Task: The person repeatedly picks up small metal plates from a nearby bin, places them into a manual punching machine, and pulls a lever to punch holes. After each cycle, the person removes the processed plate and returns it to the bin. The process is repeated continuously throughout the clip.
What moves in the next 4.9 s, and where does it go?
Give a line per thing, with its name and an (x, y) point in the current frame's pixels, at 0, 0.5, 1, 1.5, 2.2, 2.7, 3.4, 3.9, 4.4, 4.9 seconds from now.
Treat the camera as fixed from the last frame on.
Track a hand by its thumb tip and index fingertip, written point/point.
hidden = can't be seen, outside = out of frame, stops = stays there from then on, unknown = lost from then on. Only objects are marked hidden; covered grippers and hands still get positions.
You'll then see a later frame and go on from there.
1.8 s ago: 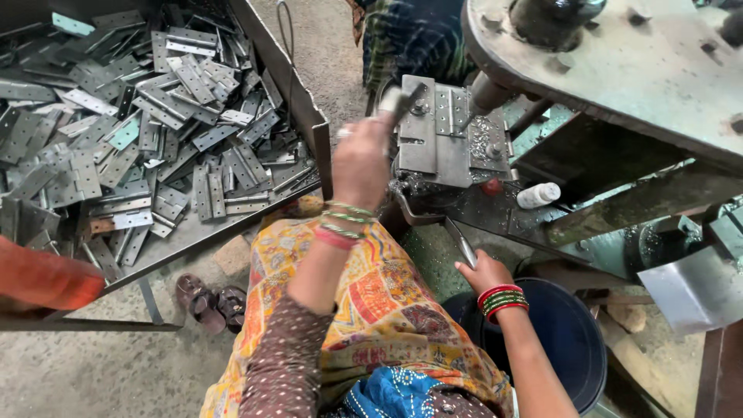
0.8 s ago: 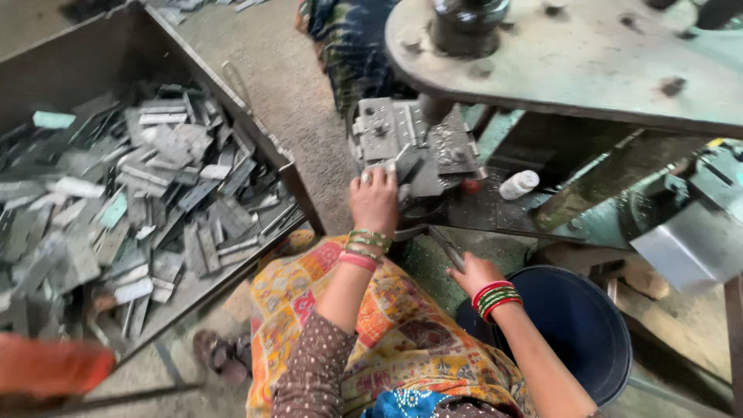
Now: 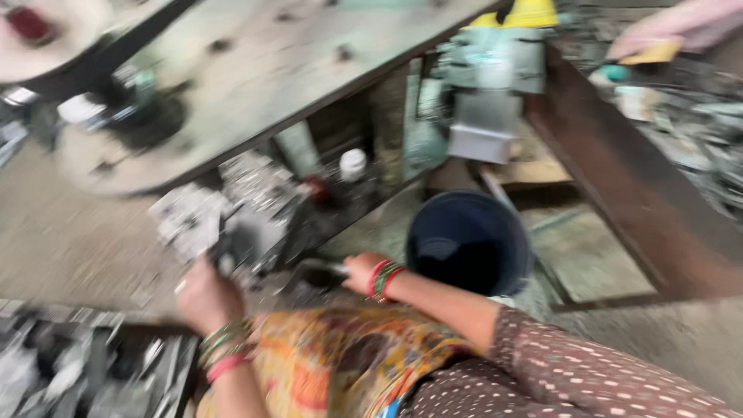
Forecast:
bent metal lever handle: (329, 268) (351, 252) (352, 257) (354, 258) (365, 264) (358, 256) (362, 268) (353, 259) stops
steel hinge plate: (209, 212) (209, 212) (209, 212) (227, 183) (221, 177) (214, 169) hidden hidden hidden hidden
steel hinge plate: (232, 246) (242, 229) (265, 228) (253, 216) (247, 205) (233, 194) (227, 187) (262, 227) (243, 218) (266, 231)
left hand: (215, 271)/(208, 252) (247, 263)/(234, 244) (292, 249)/(272, 237) (276, 232)/(267, 226) (268, 219)/(259, 211) (261, 216)/(256, 212) (255, 211)/(254, 208) (286, 247)/(279, 237) (268, 228)/(260, 220) (284, 251)/(267, 242)
right hand: (347, 283)/(355, 271) (366, 270)/(378, 257) (369, 274)/(381, 261) (369, 277)/(380, 264) (375, 276)/(384, 263) (377, 274)/(386, 262) (374, 277)/(382, 266) (366, 275)/(377, 260) stops

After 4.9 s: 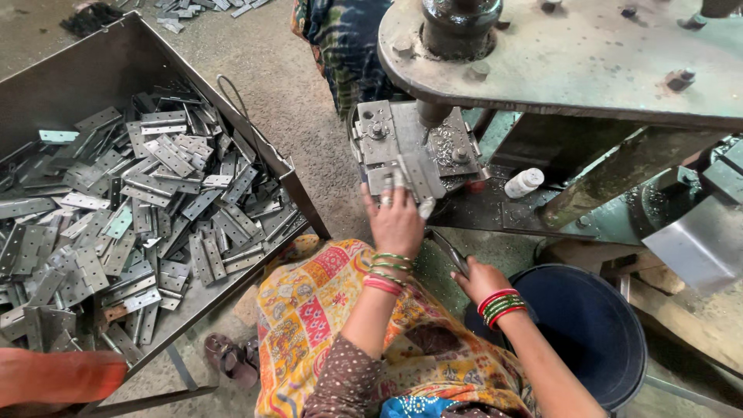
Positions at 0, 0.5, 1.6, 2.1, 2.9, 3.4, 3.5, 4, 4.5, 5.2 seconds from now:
bent metal lever handle: (450, 252) (440, 260) (443, 257) (449, 249) (455, 247) (462, 242) (460, 242) (453, 249) stops
steel hinge plate: (418, 176) (412, 159) (402, 133) (404, 124) (412, 123) stops
steel hinge plate: (207, 258) (207, 258) (207, 258) (207, 258) (207, 258) (206, 250) (204, 248) (209, 254) (302, 192) (425, 162)
left hand: (414, 202)/(405, 186) (413, 179)/(409, 168) (402, 161)/(401, 164) (406, 165)/(403, 167) (229, 254)/(207, 249) (211, 273)/(188, 275) (210, 269)/(188, 276) (215, 258)/(181, 277) (311, 204)/(287, 182) (433, 188)/(422, 169)

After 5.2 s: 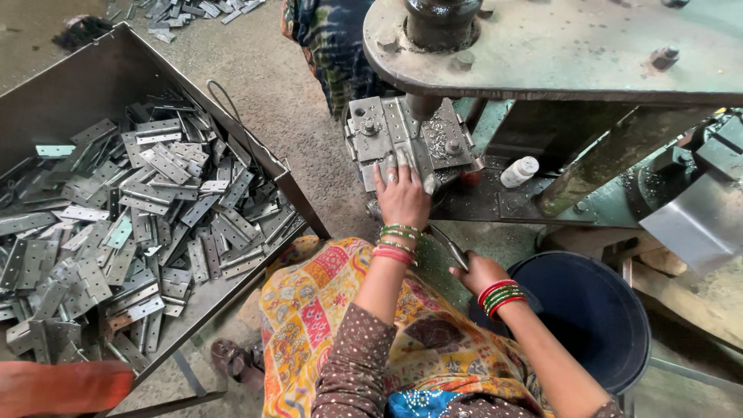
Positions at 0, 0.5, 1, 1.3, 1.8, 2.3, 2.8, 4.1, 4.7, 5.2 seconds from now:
bent metal lever handle: (449, 246) (449, 239) (446, 252) (449, 250) (449, 246) (450, 255) (449, 253) (440, 258) (440, 256) (443, 245)
steel hinge plate: (401, 118) (398, 122) (394, 103) (395, 108) (393, 107) (393, 107) (393, 107) hidden hidden hidden
steel hinge plate: (412, 163) (407, 161) (404, 141) (405, 147) (404, 146) (409, 193) (404, 146) (396, 134) (395, 121) (398, 142)
left hand: (421, 187)/(409, 169) (415, 179)/(406, 169) (413, 177)/(406, 168) (413, 177)/(406, 168) (408, 173)/(403, 163) (419, 208)/(412, 188) (418, 180)/(401, 158) (399, 171)/(396, 165) (395, 157)/(393, 156) (404, 184)/(401, 179)

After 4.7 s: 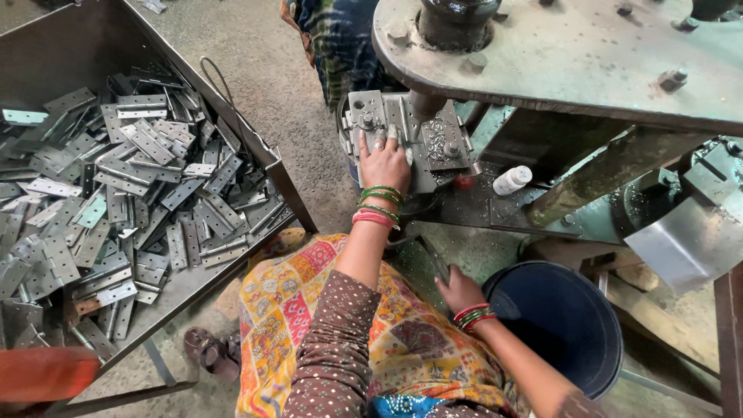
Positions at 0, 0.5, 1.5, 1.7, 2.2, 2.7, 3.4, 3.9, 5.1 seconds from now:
steel hinge plate: (401, 118) (402, 140) (402, 174) (412, 170) (406, 158) (403, 148) (398, 135) (395, 125) (399, 130)
steel hinge plate: (218, 214) (218, 214) (218, 214) (218, 214) (218, 214) (218, 214) (218, 214) (218, 214) (194, 226)
left hand: (398, 155)/(396, 153) (406, 184)/(403, 178) (402, 192)/(387, 174) (414, 197)/(408, 183) (406, 181)/(401, 168) (403, 169)/(399, 160) (400, 166)/(396, 162) (397, 162)/(396, 161) (202, 239)/(192, 233)
right hand: (437, 277)/(450, 273) (441, 271)/(460, 265) (440, 272)/(459, 268) (439, 271)/(460, 268) (435, 279)/(445, 271) (435, 278)/(448, 272) (432, 280)/(444, 276) (434, 278)/(448, 277) (445, 279)/(463, 282)

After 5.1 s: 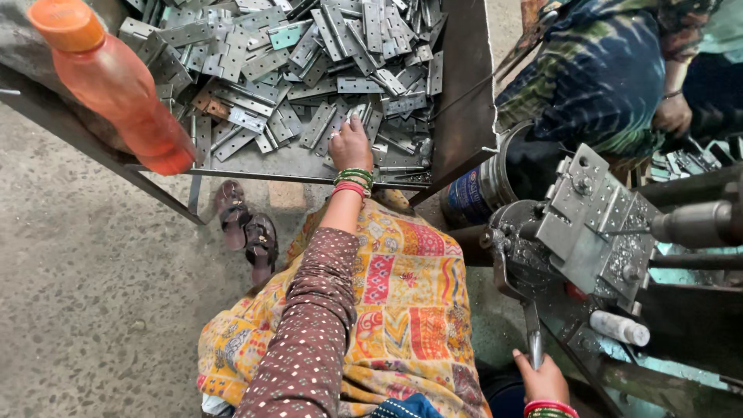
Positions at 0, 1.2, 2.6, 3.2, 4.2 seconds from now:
steel hinge plate: (612, 212) (612, 212) (643, 180) hidden hidden
steel hinge plate: (367, 120) (631, 266) (649, 232) (658, 219) (658, 321)
left hand: (356, 134)/(353, 121) (584, 280)/(586, 264) (604, 246)/(599, 236) (598, 245)/(591, 240) (610, 304)/(622, 294)
right hand: (517, 351)/(525, 364) (518, 340)/(531, 352) (512, 343)/(526, 353) (509, 345)/(522, 353) (527, 348)/(539, 358)

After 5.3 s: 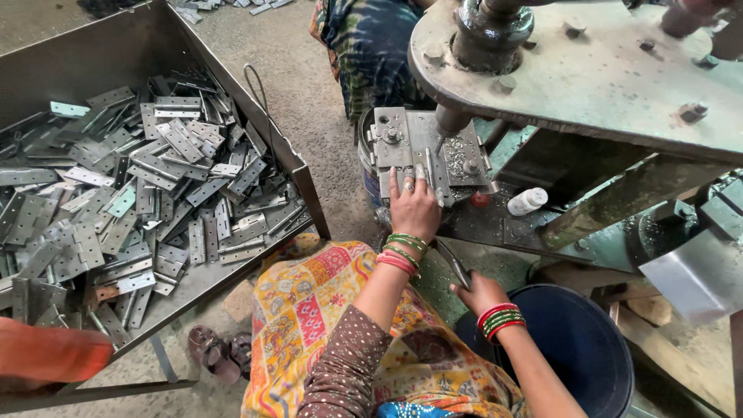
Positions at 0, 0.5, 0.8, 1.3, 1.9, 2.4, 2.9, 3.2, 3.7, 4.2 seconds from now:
bent metal lever handle: (453, 262) (449, 272) (445, 271) (450, 264) (449, 260) (451, 258) (449, 266) (443, 270) (457, 259) (470, 263)
steel hinge plate: (428, 172) (426, 171) (419, 155) (419, 145) (418, 142) (418, 135) (419, 137) (417, 130) (409, 143) (409, 143)
left hand: (433, 197)/(425, 185) (428, 191)/(422, 184) (424, 179)/(420, 173) (421, 176)/(418, 176) (420, 178)/(417, 180) (418, 177)/(416, 178) (422, 167)/(419, 167) (420, 164)/(417, 164) (325, 193)/(326, 173) (193, 242)/(173, 234)
right hand: (454, 288)/(471, 287) (450, 293)/(465, 287) (448, 289)/(461, 285) (451, 290)/(467, 289) (449, 290)/(467, 286) (450, 288)/(469, 285) (449, 286)/(464, 285) (444, 287)/(455, 286) (459, 290)/(480, 290) (469, 289)/(485, 292)

